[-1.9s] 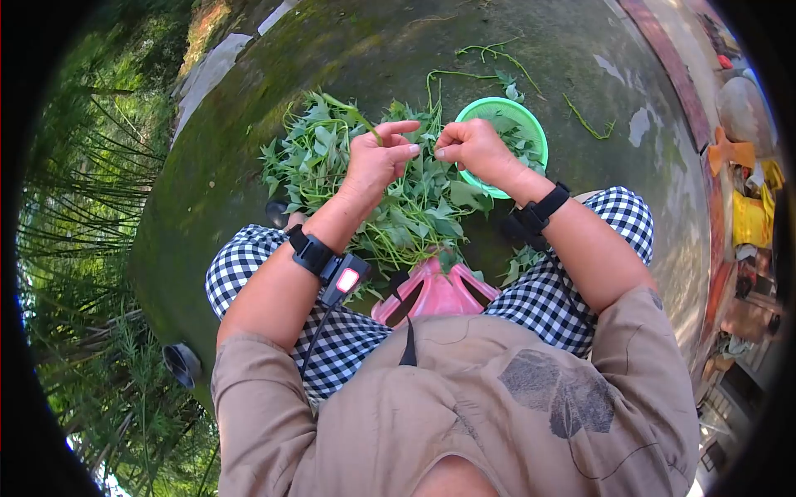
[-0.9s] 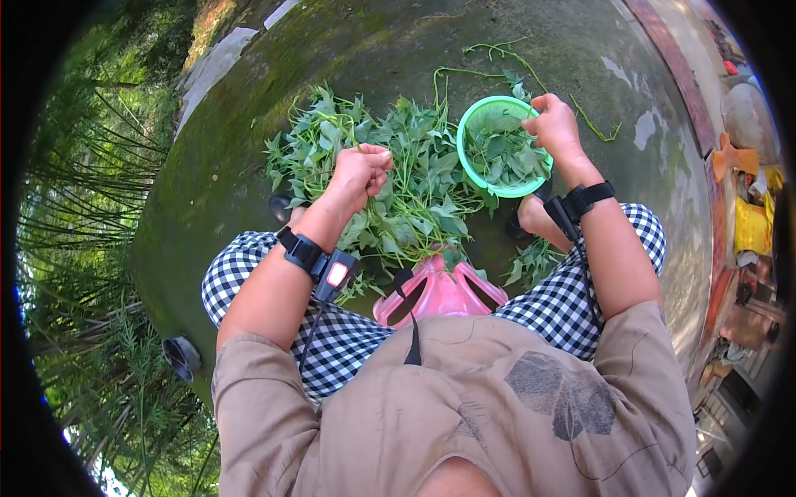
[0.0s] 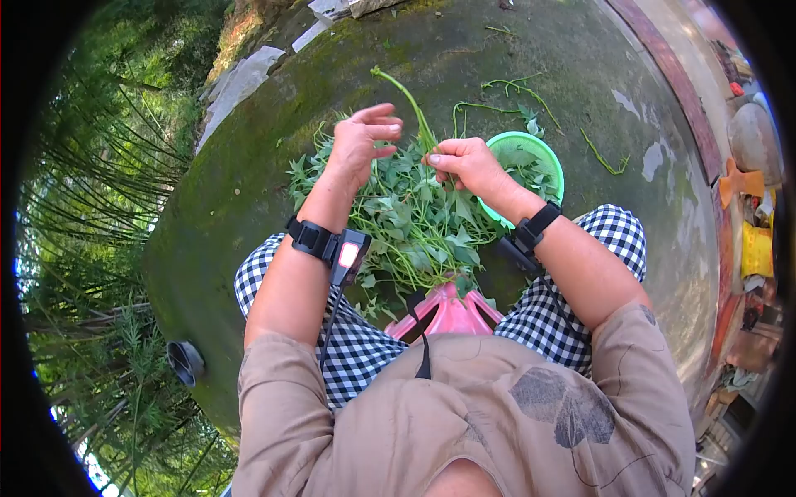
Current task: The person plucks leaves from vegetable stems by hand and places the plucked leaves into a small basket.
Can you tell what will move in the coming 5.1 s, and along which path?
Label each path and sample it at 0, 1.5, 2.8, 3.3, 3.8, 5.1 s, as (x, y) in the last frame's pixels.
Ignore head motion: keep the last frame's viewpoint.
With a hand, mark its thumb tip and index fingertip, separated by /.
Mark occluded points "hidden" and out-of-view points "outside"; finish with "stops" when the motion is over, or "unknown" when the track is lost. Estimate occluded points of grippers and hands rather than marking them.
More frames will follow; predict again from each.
thin green vine stem: (417, 114) (420, 157) (428, 160) (434, 169) (413, 167) (436, 163)
small green leaf with stalk: hidden (456, 155) (454, 195) (459, 199) (513, 174) hidden
left hand: (393, 119)/(395, 117) (439, 181)/(442, 181) (447, 186)/(443, 188) (454, 197)/(449, 197) (436, 192)/(431, 192) (447, 186)/(443, 188)
right hand: (430, 160)/(430, 168) (463, 128)/(466, 131) (462, 173)/(461, 171) (468, 172)/(467, 173) (532, 149)/(532, 148) (456, 178)/(457, 183)

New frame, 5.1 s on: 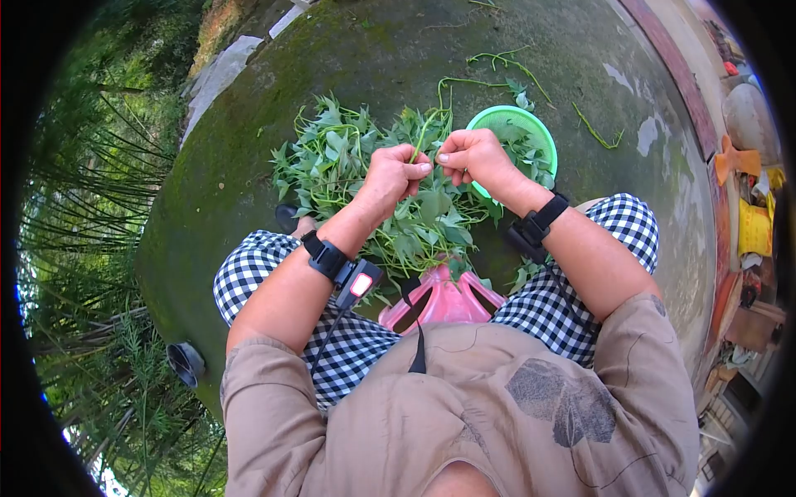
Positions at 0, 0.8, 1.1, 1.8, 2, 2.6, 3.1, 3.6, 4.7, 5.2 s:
thin green vine stem: (418, 142) (370, 137) (386, 117) (380, 86) (381, 89) (376, 91) (391, 102) (365, 89) (461, 75) (541, 37)
small green leaf with stalk: (434, 194) (488, 154) hidden hidden hidden hidden hidden hidden hidden hidden
small green leaf with stalk: hidden hidden hidden hidden hidden hidden (427, 129) (506, 152) hidden hidden
left hand: (431, 165)/(428, 167) (354, 118)/(378, 118) (356, 90)/(386, 90) (386, 87)/(390, 93) (388, 92)/(390, 97) (372, 88)/(377, 95) (409, 117)/(403, 129) (393, 95)/(392, 103) (393, 133)/(384, 137) (366, 158)/(361, 138)
right hand: (441, 156)/(442, 162) (495, 143)/(502, 134) (414, 142)/(417, 138) (412, 111)/(410, 109) (411, 117)/(408, 116) (410, 124)/(402, 128) (437, 140)/(433, 138) (514, 135)/(510, 127) (467, 98)/(465, 94) (439, 149)/(440, 144)

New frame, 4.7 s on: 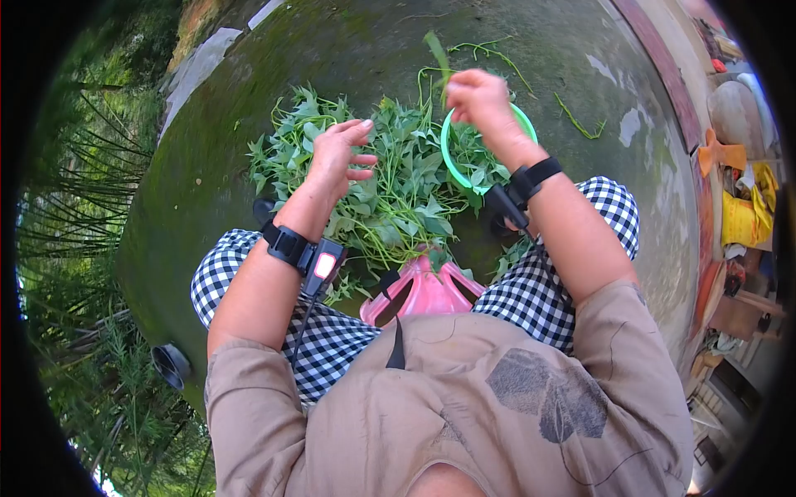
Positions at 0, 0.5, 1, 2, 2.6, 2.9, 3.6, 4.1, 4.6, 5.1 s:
thin green vine stem: (442, 65) (527, 28) stops
leafy vine shoot: hidden (416, 137) (392, 117) (422, 166) (399, 130) (404, 89) (350, 98) (340, 96) (394, 85) (403, 116)
left hand: (372, 123)/(363, 127) (345, 149)/(339, 129) (315, 147)/(300, 100) (410, 154)/(413, 144) (364, 105)/(379, 106) (370, 129)/(372, 122) (351, 101)/(349, 87) (352, 97)/(344, 83) (378, 132)/(380, 133) (387, 121)/(388, 117)
right hand: (449, 87)/(447, 83) (419, 139)/(420, 134) (399, 118)/(406, 108) (433, 91)/(404, 89) (417, 138)/(412, 115) (436, 74)/(434, 74) (419, 167)/(413, 156) (418, 108)/(408, 110) (444, 91)/(441, 96) (419, 116)/(427, 117)

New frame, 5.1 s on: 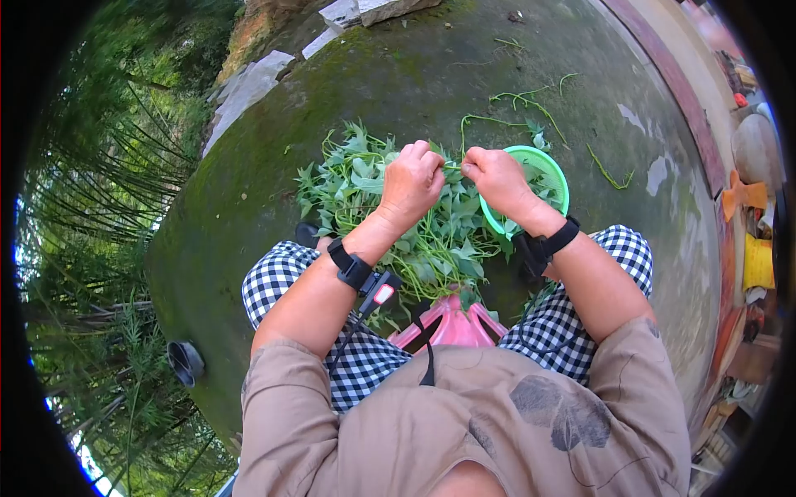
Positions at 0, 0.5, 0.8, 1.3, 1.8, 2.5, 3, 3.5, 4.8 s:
leafy vine shoot: (450, 165) (452, 187) (447, 190) (458, 196) (459, 209) (449, 214) (462, 208) (456, 224) (462, 214)
handful of green leaves: hidden hidden hidden (384, 172) (421, 239) (414, 205) (408, 177) (422, 236) (418, 225)
left hand: (437, 169)/(438, 165) (449, 195)/(445, 192) (436, 175)/(440, 181) (373, 133)/(383, 131) (445, 208)/(447, 210) (445, 208)/(444, 212) (364, 133)/(378, 133) (424, 182)/(430, 187) (417, 174)/(422, 177)
right hand: (464, 166)/(470, 167) (469, 190)/(466, 192) (466, 189)/(461, 188) (495, 188)/(492, 185) (477, 204)/(476, 197) (468, 214)/(462, 213) (490, 196)/(492, 195) (480, 220)/(477, 215) (484, 209)/(486, 207)

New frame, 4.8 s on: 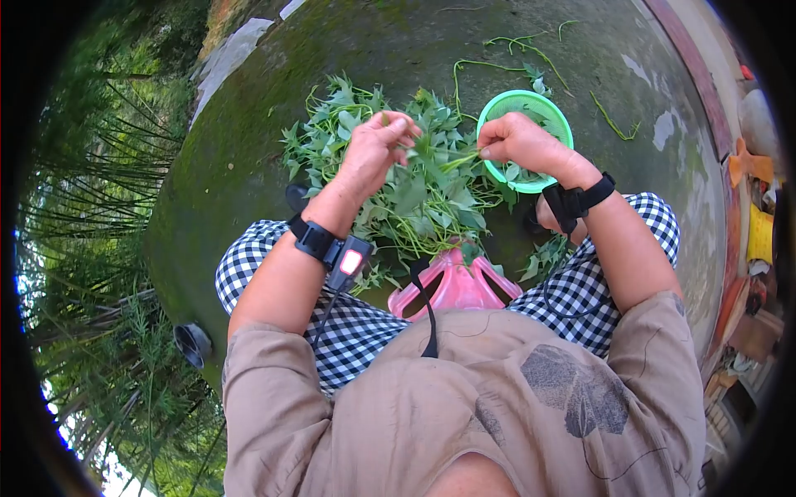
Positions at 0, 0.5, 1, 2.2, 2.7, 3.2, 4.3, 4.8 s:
leafy vine shoot: (459, 162) (458, 151) (454, 159) (455, 169) (472, 189) (469, 183) (467, 160) (481, 149)
handful of green leaves: (408, 176) (429, 168) (427, 188) (379, 163) (425, 208) (433, 201) (430, 179) (405, 160)
left hand: (403, 119)/(410, 122) (439, 156)/(438, 148) (443, 164)/(440, 157) (396, 112)/(402, 116) (468, 185)/(470, 195) (452, 159)/(455, 168) (438, 157)/(435, 160) (423, 135)/(427, 127)
right hand: (485, 156)/(487, 153) (480, 148)/(488, 156) (466, 156)/(477, 162) (503, 169)/(498, 162) (509, 175)/(504, 165) (497, 174)/(498, 166) (494, 164)/(495, 156) (514, 148)/(516, 148)

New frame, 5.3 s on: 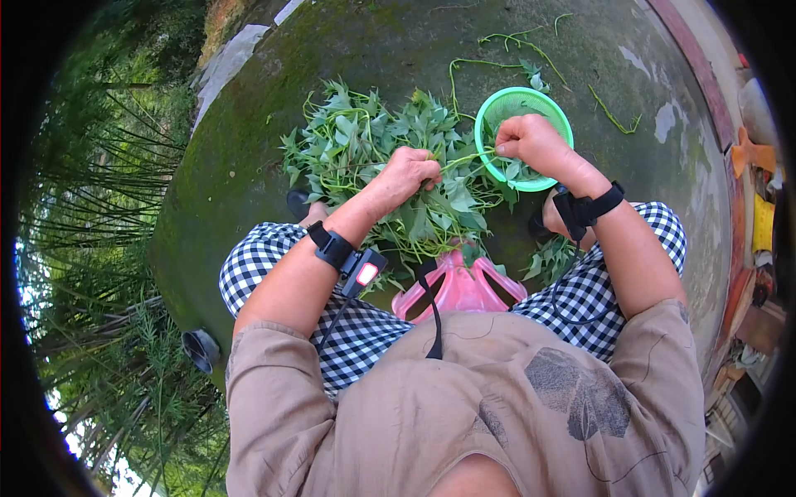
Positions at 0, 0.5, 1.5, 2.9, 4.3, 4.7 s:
leafy vine shoot: (465, 158) (453, 152) (490, 136) (448, 151) (696, 197) hidden
handful of green leaves: (420, 199) (411, 184) (390, 166) (432, 192) (416, 165) (559, 148)
left hand: (436, 173)/(434, 182) (415, 153)/(412, 165) (372, 136)/(378, 140) (449, 159)/(448, 167) (400, 131)/(405, 132) (527, 83)/(502, 98)
right hand: (501, 151)/(502, 146) (492, 154)/(497, 154) (520, 135)/(524, 130) (454, 155)/(459, 150) (715, 242)/(708, 237) (677, 328)/(679, 319)

